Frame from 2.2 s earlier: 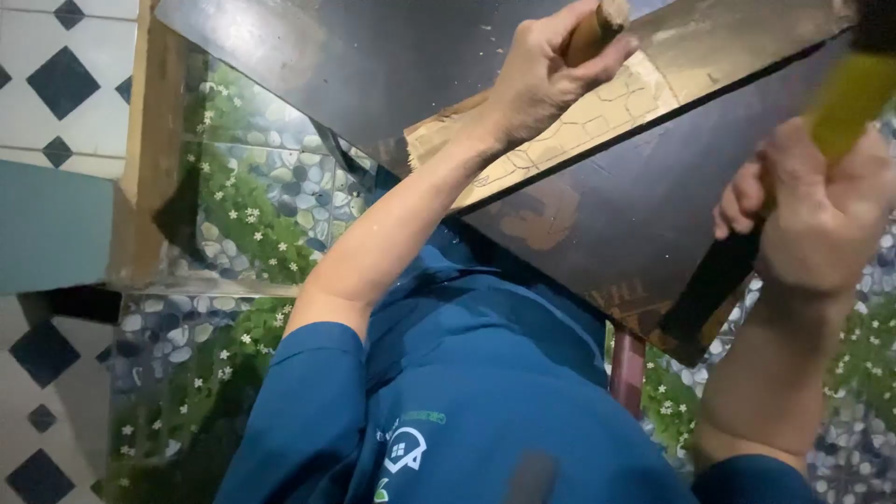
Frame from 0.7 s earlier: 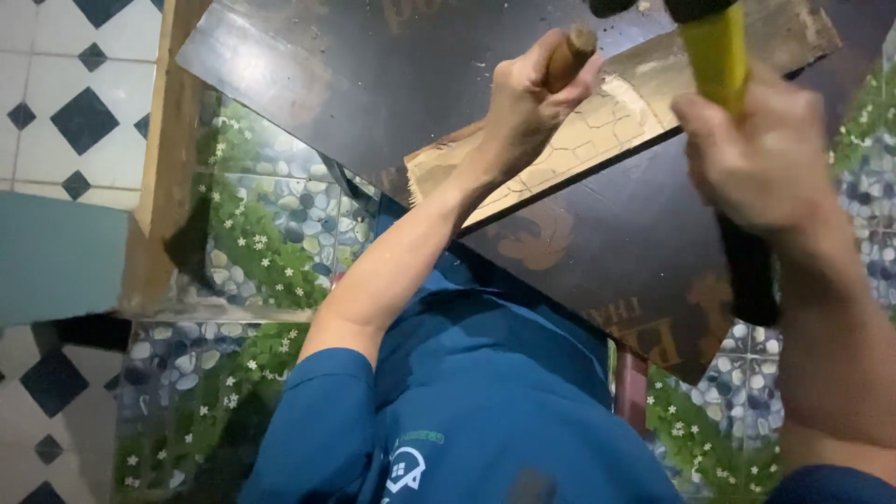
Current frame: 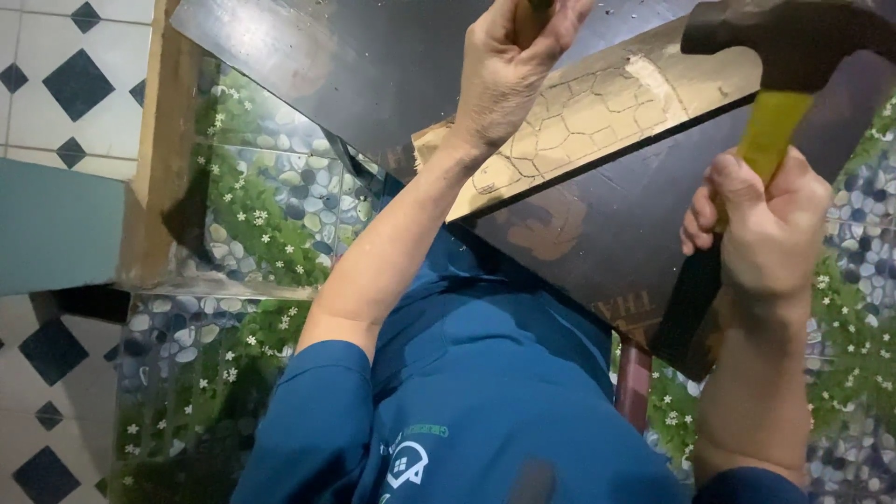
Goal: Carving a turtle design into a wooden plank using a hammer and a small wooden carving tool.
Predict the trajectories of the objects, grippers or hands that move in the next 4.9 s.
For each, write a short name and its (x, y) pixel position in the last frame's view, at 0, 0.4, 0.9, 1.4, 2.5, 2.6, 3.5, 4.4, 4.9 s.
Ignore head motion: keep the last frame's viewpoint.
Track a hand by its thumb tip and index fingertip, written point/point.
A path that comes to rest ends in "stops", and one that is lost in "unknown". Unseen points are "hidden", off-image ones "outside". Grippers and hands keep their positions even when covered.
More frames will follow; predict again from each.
claw hammer with yellow and black handle: (749, 175) (740, 177) (729, 176) (727, 178) (722, 180) (722, 179) (766, 73) (764, 134) (748, 142)
wooden-handled carving chisel: (528, 25) (527, 35) (522, 38) (505, 38) (514, 42) (514, 42) (540, 40) stops
left hand: (575, 21)/outside (572, 24)/(580, 9) (569, 35)/(572, 17) (550, 29)/(551, 26) (558, 37)/(558, 30) (559, 37)/(559, 24) (587, 23)/(566, 53) (589, 36)/(598, 7) unknown
right hand: (717, 155)/(722, 185) (710, 151)/(715, 186) (699, 154)/(703, 180) (699, 154)/(703, 183) (695, 157)/(700, 184) (693, 158)/(699, 185) (718, 25)/(706, 80) (729, 99)/(728, 141) (707, 108)/(713, 139)

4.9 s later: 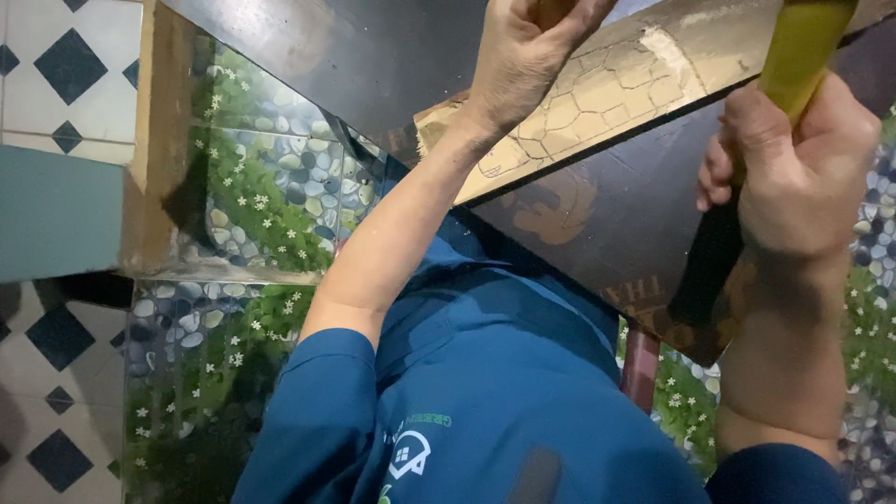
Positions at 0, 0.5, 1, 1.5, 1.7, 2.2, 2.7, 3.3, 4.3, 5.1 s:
claw hammer with yellow and black handle: (774, 122) (768, 117) (781, 51) (828, 103) (790, 137) (783, 148) (821, 128) (790, 99) (774, 132) (801, 63)
wooden-handled carving chisel: (549, 13) (547, 14) (565, 13) (569, 10) (571, 8) (578, 17) (591, 24) (587, 13) (520, 11) (543, 18)
right hand: (731, 85)/(736, 120) (725, 86)/(733, 121) (725, 17)/(721, 36) (782, 56)/(773, 100) (747, 100)/(745, 142) (746, 113)/(744, 160) (776, 98)/(761, 133) (745, 72)/(742, 136) (732, 104)/(734, 142) (790, 26)/(754, 88)

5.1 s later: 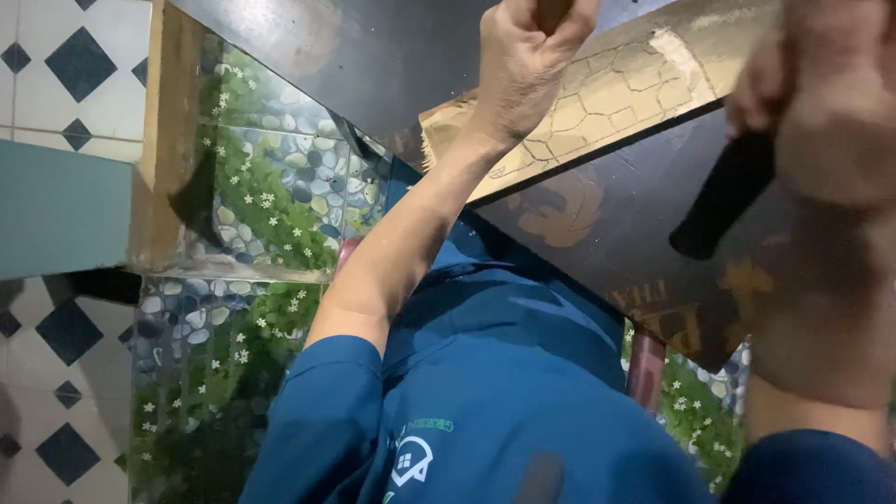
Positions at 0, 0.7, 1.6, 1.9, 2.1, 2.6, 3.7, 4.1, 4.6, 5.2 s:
claw hammer with yellow and black handle: (812, 63) (825, 73) (767, 99) (783, 68) (744, 62) (717, 53) (751, 105) (775, 77) (808, 89) (767, 107)
wooden-handled carving chisel: (549, 17) (498, 3) (505, 15) (518, 22) (528, 20) (524, 16) (468, 26) (490, 25) (517, 26) (463, 22)
left hand: (596, 0)/(589, 10) outside outside/(547, 5) (562, 1)/(556, 20) (569, 3)/(556, 30) outside/(564, 5) (502, 7)/outside (537, 16)/(529, 22) (561, 10)/(553, 26) outside/(496, 16)
right hand: (800, 26)/(763, 88) (774, 24)/(770, 41) (715, 68)/(722, 117) (737, 29)/(731, 85) (714, 10)/(714, 65) (656, 20)/(691, 69) (700, 75)/(703, 130) (724, 45)/(718, 119) (652, 66)/(682, 75) (714, 81)/(713, 144)

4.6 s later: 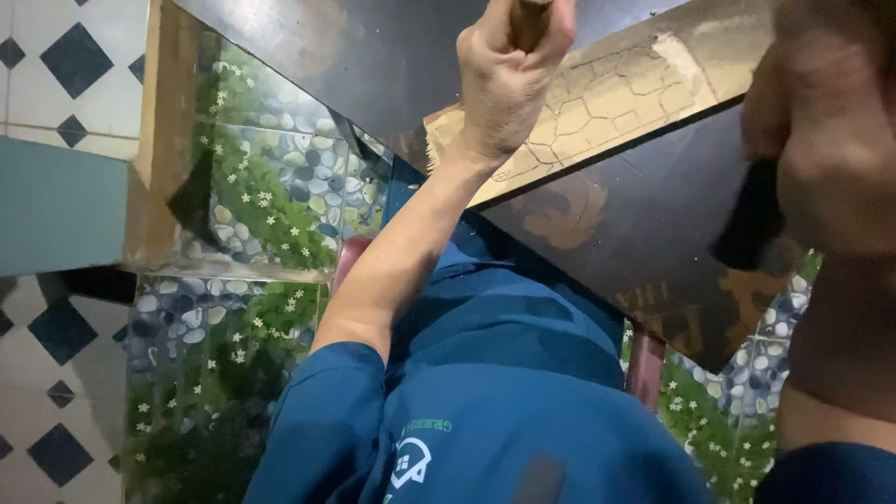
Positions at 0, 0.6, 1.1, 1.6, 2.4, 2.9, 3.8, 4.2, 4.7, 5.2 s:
claw hammer with yellow and black handle: (812, 98) (773, 116) (743, 128) (739, 131) (724, 125) (778, 83) (739, 129) (771, 98) (671, 105) (776, 135)
wooden-handled carving chisel: (526, 31) (473, 25) (491, 35) (505, 44) (487, 40) (516, 37) (470, 42) (484, 56) (490, 59) (445, 48)
left hand: (570, 16)/(561, 32) (515, 3)/(506, 21) (540, 20)/(531, 18) (550, 26)/(525, 58) (535, 21)/(525, 34) (560, 17)/(550, 35) (512, 28)/(506, 23) (522, 33)/(514, 48) (523, 37)/(517, 36) (482, 21)/(488, 24)
right hand: (658, 73)/(688, 82) (721, 89)/(718, 151) (691, 102)/(700, 170) (686, 102)/(694, 183) (674, 102)/(685, 182) (709, 83)/(774, 111) (688, 106)/(705, 181) (705, 71)/(711, 81) (621, 110)/(644, 111) (727, 104)/(728, 138)

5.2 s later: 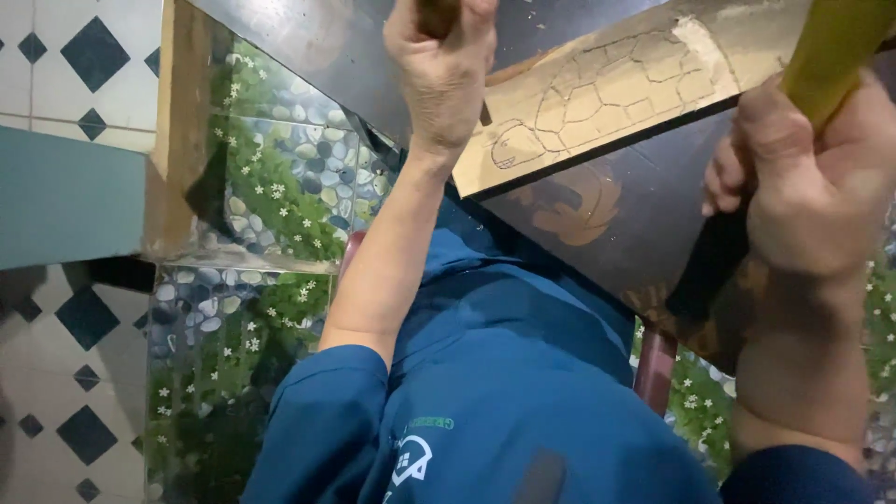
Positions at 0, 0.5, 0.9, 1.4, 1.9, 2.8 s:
claw hammer with yellow and black handle: (805, 119) (779, 134) (804, 111) (799, 122) (790, 111) (765, 49)
wooden-handled carving chisel: (447, 31) (482, 23) (507, 34) (524, 32) (487, 15) (531, 4)
left hand: (484, 1)/(492, 4) (530, 5)/(531, 10) (555, 18)/(548, 28) (566, 12)/(542, 48) outside/(523, 13) outside/(556, 24)
right hand: (750, 86)/(751, 123) (728, 101)/(735, 137) (761, 89)/(742, 129) (684, 67)/(717, 107) (735, 85)/(741, 137) (700, 9)/(726, 68)

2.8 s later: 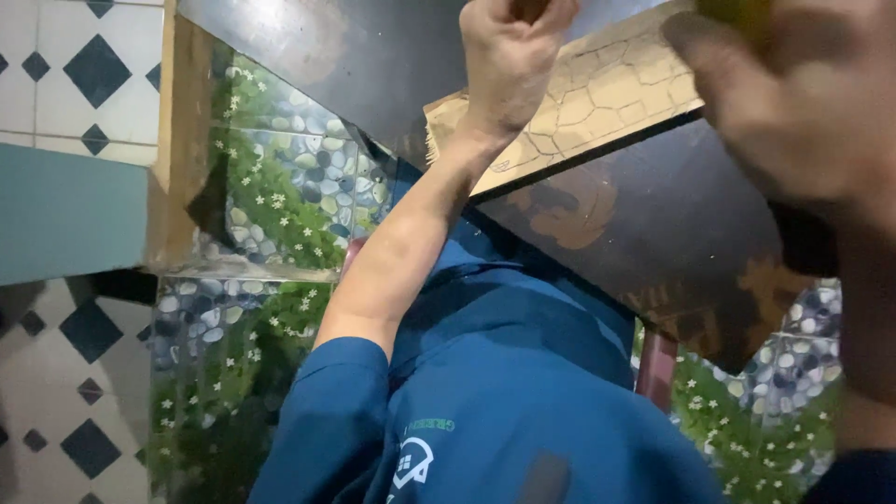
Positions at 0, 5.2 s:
claw hammer with yellow and black handle: (756, 49) (813, 111)
right hand: (691, 11)/(718, 68) (851, 110)/(816, 125)

